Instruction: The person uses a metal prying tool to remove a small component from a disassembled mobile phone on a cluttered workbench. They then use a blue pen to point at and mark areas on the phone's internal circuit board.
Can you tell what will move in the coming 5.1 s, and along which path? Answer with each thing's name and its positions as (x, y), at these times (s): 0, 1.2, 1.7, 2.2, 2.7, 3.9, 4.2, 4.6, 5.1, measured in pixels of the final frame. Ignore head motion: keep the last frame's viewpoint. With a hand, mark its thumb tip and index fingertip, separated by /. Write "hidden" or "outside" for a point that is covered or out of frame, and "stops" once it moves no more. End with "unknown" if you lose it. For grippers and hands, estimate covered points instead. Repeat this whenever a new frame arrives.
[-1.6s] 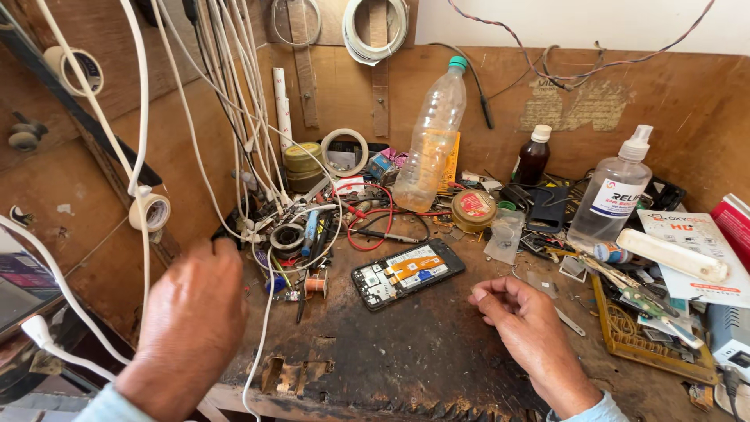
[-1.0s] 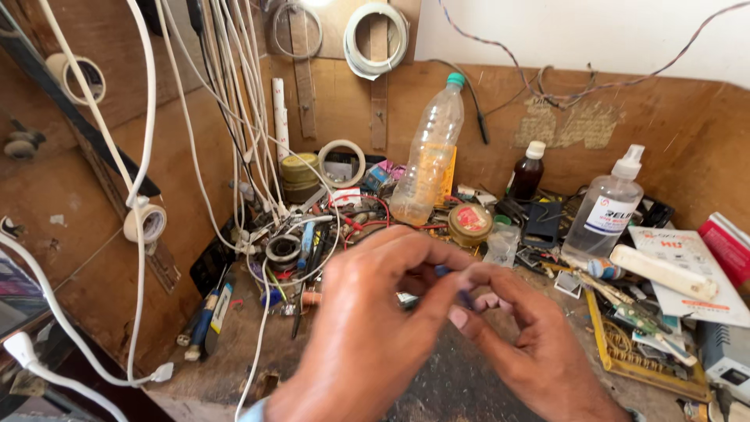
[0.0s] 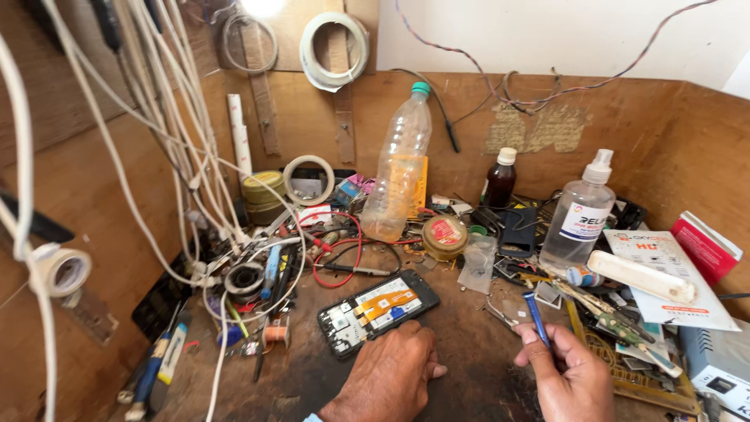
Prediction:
blue pen-like screwdriver: (537, 320) (528, 328) (525, 328) (534, 316) (543, 273) (456, 283) (457, 282) (459, 279) (483, 275)
left hand: (438, 365)/(425, 362) (455, 324)/(459, 299) (458, 285)/(473, 264) (406, 321)/(385, 278) (412, 337)/(394, 278) stops
right hand: (527, 333)/(520, 328) (513, 334)/(512, 339) (512, 335)/(508, 337) (528, 333)/(523, 328) (533, 285)/(526, 274) (447, 298)/(457, 244) (449, 283)/(457, 241) (454, 282)/(463, 237) (478, 281)/(495, 234)

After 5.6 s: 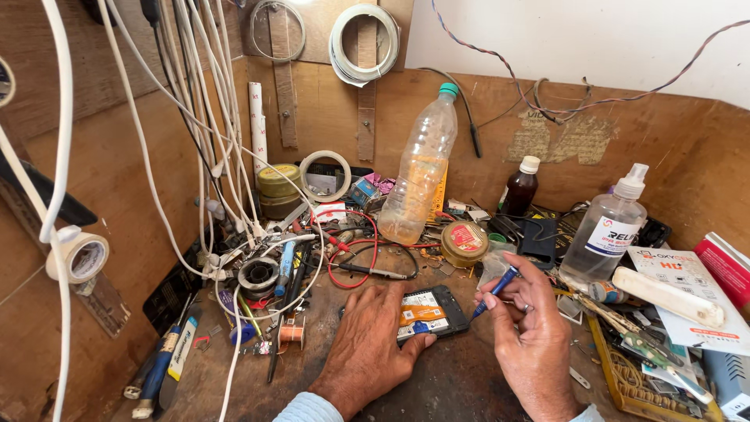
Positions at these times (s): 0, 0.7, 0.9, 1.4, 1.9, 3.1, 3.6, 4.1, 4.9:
blue pen-like screwdriver: (493, 293) (488, 290) (488, 291) (487, 290) (496, 283) (484, 284) (483, 278) (477, 277) (469, 261)
right hand: (487, 298)/(507, 255) (475, 293)/(495, 249) (480, 295)/(497, 249) (478, 299)/(502, 247) (491, 291)/(516, 244) (481, 283)/(495, 242) (474, 283)/(489, 236) (472, 281)/(485, 238) (453, 271)/(469, 226)

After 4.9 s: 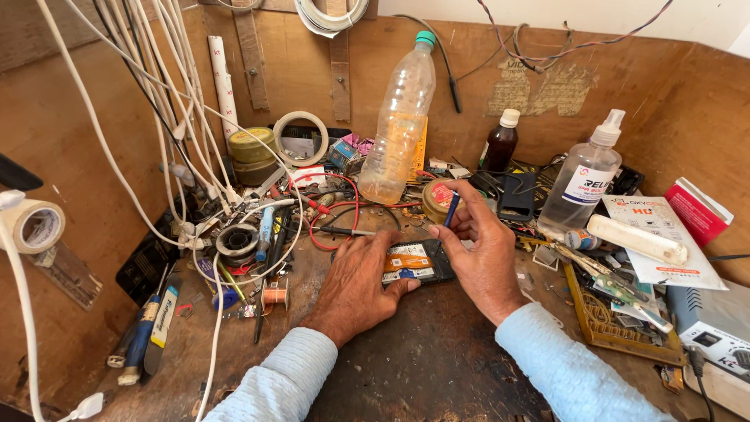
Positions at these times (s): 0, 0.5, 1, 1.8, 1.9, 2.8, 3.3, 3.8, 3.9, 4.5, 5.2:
blue pen-like screwdriver: (449, 217) (457, 218) (454, 222) (465, 220) (469, 215) (448, 216) (451, 218) (466, 214) (465, 214) (461, 213) (467, 216)
right hand: (434, 228)/(448, 182) (447, 213)/(458, 182) (449, 214)/(458, 180) (464, 220)/(478, 176) (467, 217)/(482, 173) (441, 222)/(452, 178) (447, 217)/(463, 175) (460, 214)/(482, 176) (458, 214)/(479, 177) (450, 217)/(467, 173) (469, 211)/(482, 172)

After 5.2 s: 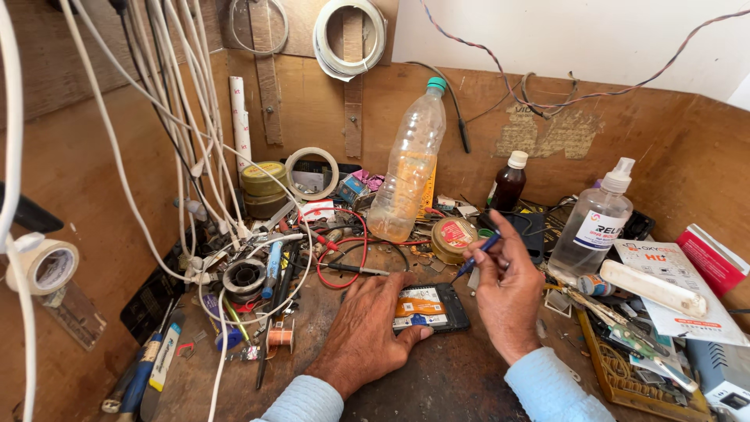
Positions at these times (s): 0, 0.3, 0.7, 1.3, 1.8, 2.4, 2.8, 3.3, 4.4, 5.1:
blue pen-like screwdriver: (476, 257) (483, 262) (480, 269) (506, 290) (492, 317) (465, 313) (464, 312) hidden (479, 311) (481, 330)
right hand: (479, 252)/(492, 213) (485, 259)/(499, 222) (478, 265)/(492, 232) (493, 284)/(509, 266) (495, 321)/(485, 305) (449, 301)/(449, 296) (450, 303)/(448, 297) (453, 300)/(450, 293) (469, 306)/(466, 294) (464, 321)/(462, 311)

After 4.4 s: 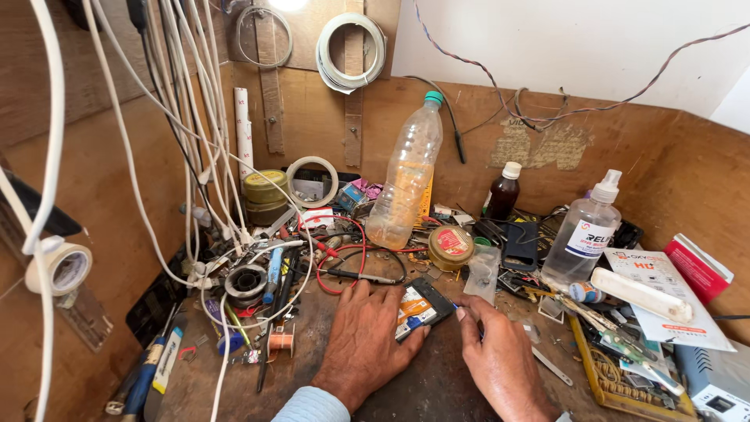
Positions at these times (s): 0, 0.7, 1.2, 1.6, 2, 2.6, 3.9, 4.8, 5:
blue pen-like screwdriver: (475, 319) (476, 338) (476, 336) (476, 334) (465, 337) (458, 330) hidden (467, 331) (467, 333)
left hand: (422, 332)/(401, 293) (423, 332)/(402, 296) (421, 331)/(399, 296) (420, 334)/(399, 296) (417, 331)/(395, 293) (419, 330)/(389, 282) (418, 331)/(391, 297) stops
right hand: (465, 314)/(462, 301) (460, 328)/(458, 319) (456, 327)/(455, 316) (467, 325)/(464, 313) (456, 329)/(459, 317) (444, 324)/(448, 312) (433, 303)/(435, 297) (447, 321)/(451, 312) (447, 325)/(450, 315)

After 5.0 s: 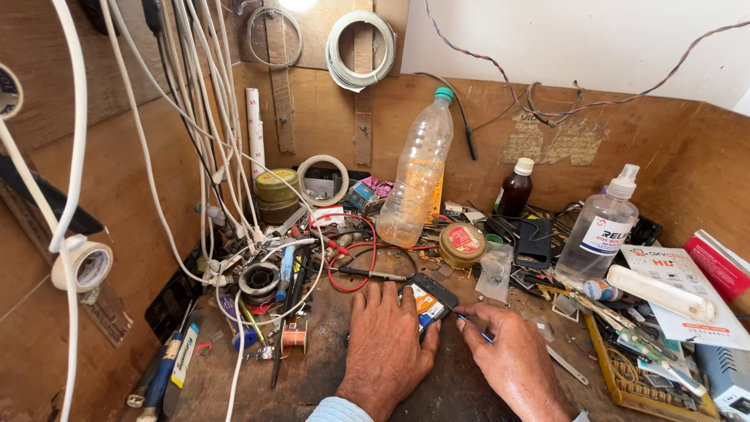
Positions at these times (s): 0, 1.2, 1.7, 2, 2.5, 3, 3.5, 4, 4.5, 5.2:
opened black smartphone: (407, 311) (406, 311) (407, 310) (408, 310) (407, 310) (409, 314) (406, 315) (418, 316) (422, 338) (438, 333)
blue pen-like screwdriver: (479, 331) (518, 316) (485, 332) (483, 332) (482, 327) (480, 323) (479, 319) (490, 294) (490, 302) (483, 296)
left hand: (433, 329)/(402, 296) (435, 327)/(406, 289) (434, 330)/(405, 293) (434, 331)/(405, 296) (435, 330)/(410, 286) (437, 332)/(412, 284) (433, 332)/(405, 281) (437, 340)/(403, 262) (441, 309)/(422, 274) (425, 297)/(422, 266)
right hand: (459, 323)/(462, 312) (502, 306)/(502, 293) (470, 323)/(467, 314) (464, 321)/(467, 318) (470, 311)/(467, 305) (473, 310)/(473, 305) (468, 311)/(472, 306) (483, 296)/(489, 297) (468, 298)/(460, 291) (473, 299)/(469, 285)

